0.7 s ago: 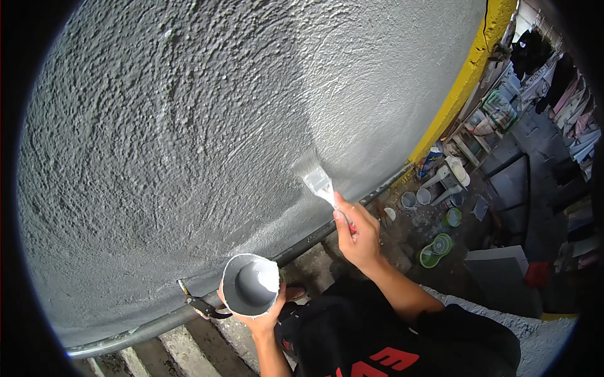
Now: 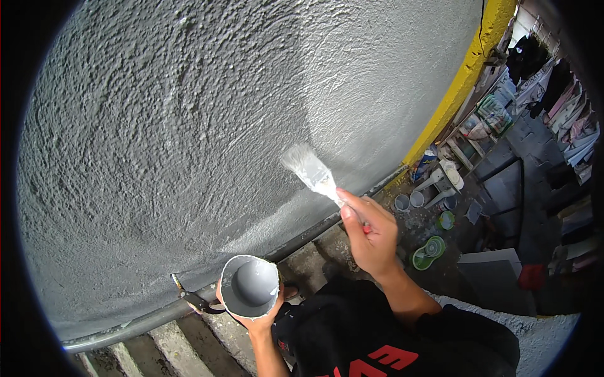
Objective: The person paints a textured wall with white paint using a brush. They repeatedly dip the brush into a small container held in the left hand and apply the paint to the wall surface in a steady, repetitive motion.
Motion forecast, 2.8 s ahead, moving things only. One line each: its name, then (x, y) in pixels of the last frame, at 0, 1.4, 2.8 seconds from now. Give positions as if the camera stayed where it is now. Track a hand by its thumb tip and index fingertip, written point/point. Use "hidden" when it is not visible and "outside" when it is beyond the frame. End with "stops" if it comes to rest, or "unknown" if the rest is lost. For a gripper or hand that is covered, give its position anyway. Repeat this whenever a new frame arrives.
white paintbrush: (319, 178) (307, 201) (314, 189)
right hand: (346, 208)/(341, 187) (328, 225)/(325, 211) (333, 212)/(328, 198)

